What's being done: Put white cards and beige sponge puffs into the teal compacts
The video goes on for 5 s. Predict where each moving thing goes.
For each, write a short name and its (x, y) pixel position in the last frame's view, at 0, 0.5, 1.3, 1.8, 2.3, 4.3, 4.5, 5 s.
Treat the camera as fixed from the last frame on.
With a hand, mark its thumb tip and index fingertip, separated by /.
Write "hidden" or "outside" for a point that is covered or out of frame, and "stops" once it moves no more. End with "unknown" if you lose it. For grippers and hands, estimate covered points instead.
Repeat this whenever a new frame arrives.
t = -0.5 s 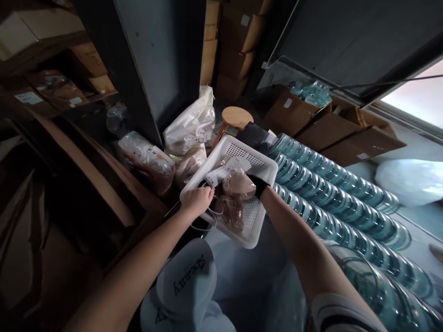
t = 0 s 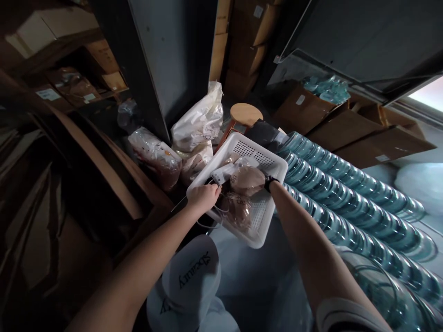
small flat blade tool: hidden (259, 181) (250, 186) (238, 184) hidden hidden hidden hidden
left hand: (220, 189)/(215, 193) (245, 190)/(241, 199) (247, 203)/(243, 212) unknown

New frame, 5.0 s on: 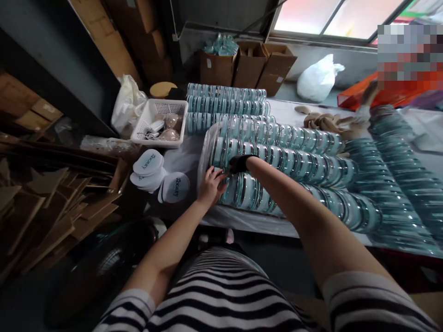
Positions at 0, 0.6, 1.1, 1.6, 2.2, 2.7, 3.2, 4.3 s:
left hand: (225, 183)/(226, 176) (225, 183)/(227, 175) (239, 193)/(242, 180) (239, 193)/(241, 180) (255, 199)/(259, 184) (255, 199)/(259, 184) (269, 202)/(271, 185) (288, 207)/(289, 189)
right hand: (228, 172)/(233, 172) (226, 209)/(227, 207) (246, 176)/(246, 175) (242, 212)/(239, 212) (260, 178)/(259, 177) (255, 218)/(252, 217) (274, 182)/(272, 179) (287, 182)/(288, 182)

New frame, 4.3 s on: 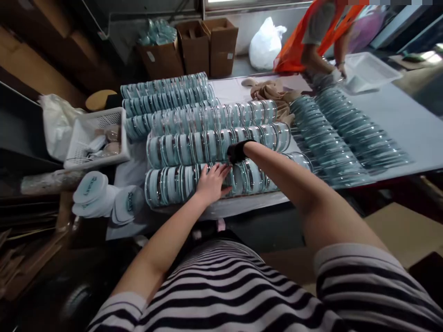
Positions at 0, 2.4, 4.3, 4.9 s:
left hand: (230, 185)/(229, 167) (259, 178)/(256, 165) (277, 181)/(273, 163) (278, 181)/(273, 163)
right hand: (230, 160)/(233, 160) (264, 168)/(260, 170) (275, 162)/(271, 155) (281, 163)/(278, 160)

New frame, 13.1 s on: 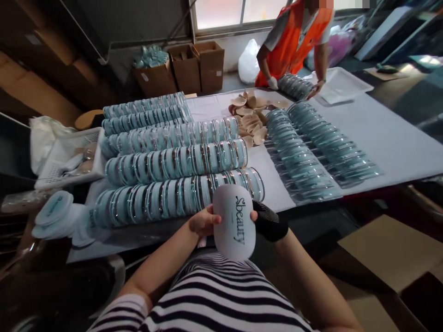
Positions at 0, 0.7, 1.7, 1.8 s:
stack of white oval printed cards: (234, 222) (226, 192) (248, 160) (248, 160)
small flat blade tool: hidden (249, 210) (259, 197) (257, 196)
left hand: (221, 219)/(234, 207) (224, 195)/(221, 189) (243, 164)/(242, 159) (243, 164)/(242, 159)
right hand: (249, 208)/(235, 206) (239, 209)/(245, 194) (267, 199)/(268, 201) (261, 198)/(262, 200)

